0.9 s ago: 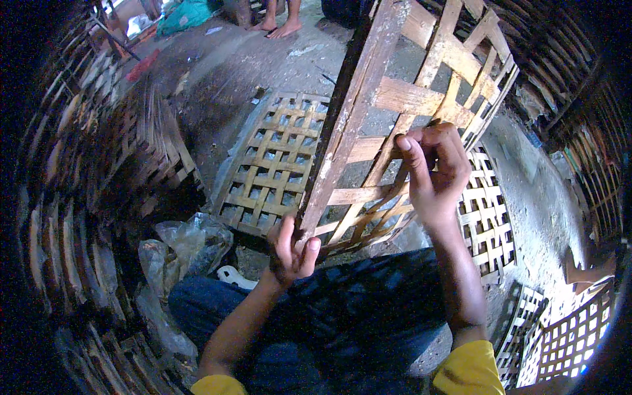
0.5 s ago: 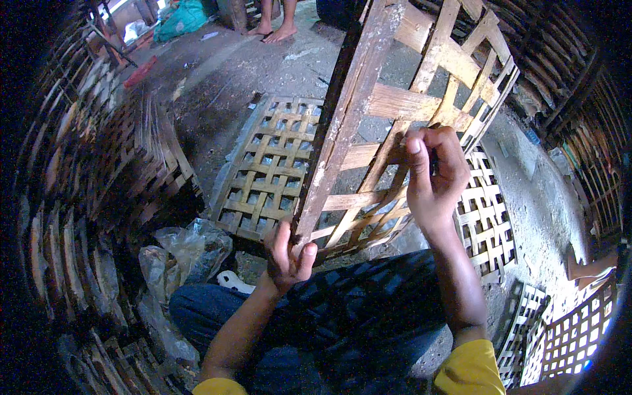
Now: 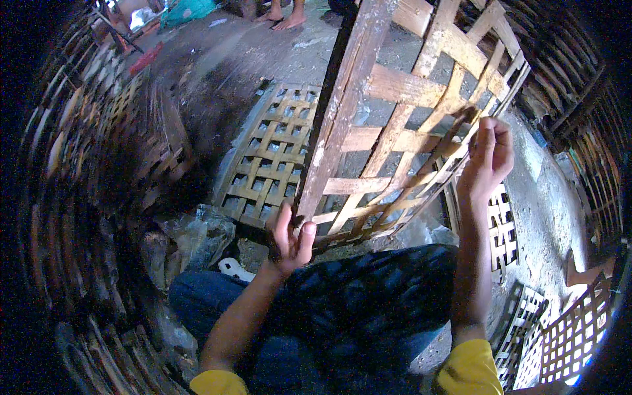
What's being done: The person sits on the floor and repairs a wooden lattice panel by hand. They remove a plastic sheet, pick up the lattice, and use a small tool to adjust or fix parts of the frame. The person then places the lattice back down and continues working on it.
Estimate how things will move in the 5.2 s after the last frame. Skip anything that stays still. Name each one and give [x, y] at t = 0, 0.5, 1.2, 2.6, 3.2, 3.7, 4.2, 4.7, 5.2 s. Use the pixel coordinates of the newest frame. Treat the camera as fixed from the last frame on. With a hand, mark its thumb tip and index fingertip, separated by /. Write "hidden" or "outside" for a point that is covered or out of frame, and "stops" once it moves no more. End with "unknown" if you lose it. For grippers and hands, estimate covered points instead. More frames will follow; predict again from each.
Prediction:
woven bamboo lattice panel: [410, 123] [367, 126] [367, 131] [428, 103] [428, 137] [425, 170] [425, 178] [421, 175] [416, 198]
translucent plastic sheet: [178, 249] [178, 249] [178, 249] [178, 249] [178, 249] [178, 249] [159, 250] [104, 224] [100, 171]
left hand: [310, 226]/[287, 199] [299, 208]/[296, 194] [300, 204]/[295, 199] [334, 196]/[324, 190] [316, 190]/[307, 170] [154, 213]/[136, 206] [127, 241]/[125, 242] [58, 175]/[59, 179] [83, 99]/[77, 94]
right hand: [482, 122]/[477, 119] [381, 176]/[372, 160] [355, 192]/[354, 185] [492, 119]/[479, 115] [491, 132]/[488, 141] [479, 167]/[476, 173] [482, 195]/[479, 197] [470, 153]/[471, 151] [357, 154]/[364, 106]

